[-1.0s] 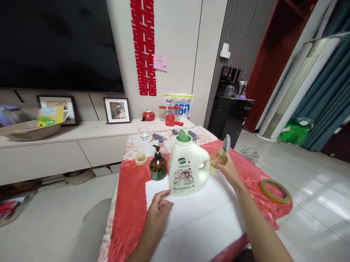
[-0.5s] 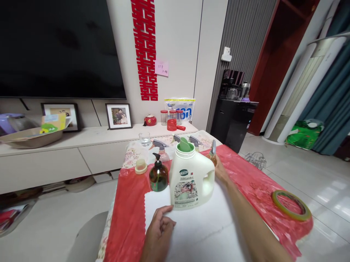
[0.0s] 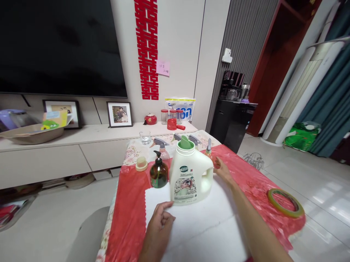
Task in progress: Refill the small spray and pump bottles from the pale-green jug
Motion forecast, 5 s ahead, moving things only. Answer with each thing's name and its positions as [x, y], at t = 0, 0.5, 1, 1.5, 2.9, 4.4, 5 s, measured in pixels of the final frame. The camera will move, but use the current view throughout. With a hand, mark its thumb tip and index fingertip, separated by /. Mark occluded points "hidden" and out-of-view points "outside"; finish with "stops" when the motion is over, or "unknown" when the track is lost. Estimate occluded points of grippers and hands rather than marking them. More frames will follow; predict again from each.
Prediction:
left hand: [175, 214]/[172, 205] [174, 216]/[172, 205] [171, 218]/[170, 196] [171, 221]/[169, 194] [161, 208]/[160, 238] [164, 209]/[163, 238] [165, 209]/[164, 236]

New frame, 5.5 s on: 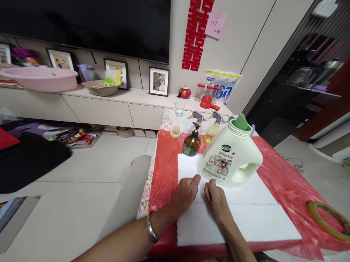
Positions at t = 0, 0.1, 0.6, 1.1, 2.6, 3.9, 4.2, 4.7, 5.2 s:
pale-green detergent jug: [229, 155] [229, 155] [229, 155] [228, 155] [261, 159] stops
dark green round bottle: [191, 145] [191, 145] [192, 144] [192, 143] [204, 163] [206, 167] stops
black pump head with tube: [196, 130] [196, 130] [195, 130] [195, 131] [208, 150] [214, 154] stops
left hand: [199, 174]/[194, 192] [199, 174]/[195, 194] [193, 152]/[186, 139] [198, 151]/[191, 134] [210, 174]/[200, 149] [216, 160]/[219, 148] [215, 164]/[215, 142] [214, 164]/[217, 145] [213, 161]/[218, 143]
right hand: [212, 179]/[210, 200] [211, 179]/[210, 200] [276, 174]/[278, 173] [241, 164]/[242, 161] unknown

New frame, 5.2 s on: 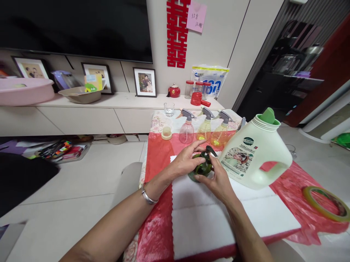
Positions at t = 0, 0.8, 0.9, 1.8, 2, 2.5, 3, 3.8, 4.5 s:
black pump head with tube: [208, 153] [207, 152] [207, 152] [205, 148] [204, 142] [168, 120] [172, 152] [175, 161] [175, 161]
left hand: [205, 161]/[208, 141] [205, 163]/[211, 143] [205, 163]/[211, 145] [205, 158]/[210, 154] [205, 153]/[210, 147] [177, 124]/[173, 117] [179, 148]/[175, 151] [181, 161]/[179, 168] [202, 174]/[193, 152]

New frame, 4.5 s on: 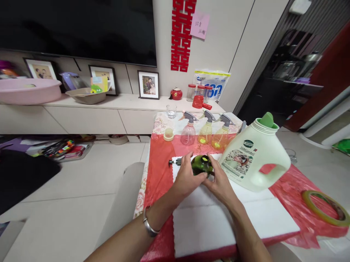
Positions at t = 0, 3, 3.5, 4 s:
pale-green detergent jug: [254, 156] [290, 189] [278, 189] [274, 189]
left hand: [203, 174]/[195, 153] [209, 179]/[199, 154] stops
right hand: [200, 175]/[206, 154] [323, 186]/[327, 178] [305, 183]/[307, 176] [296, 180]/[298, 173]

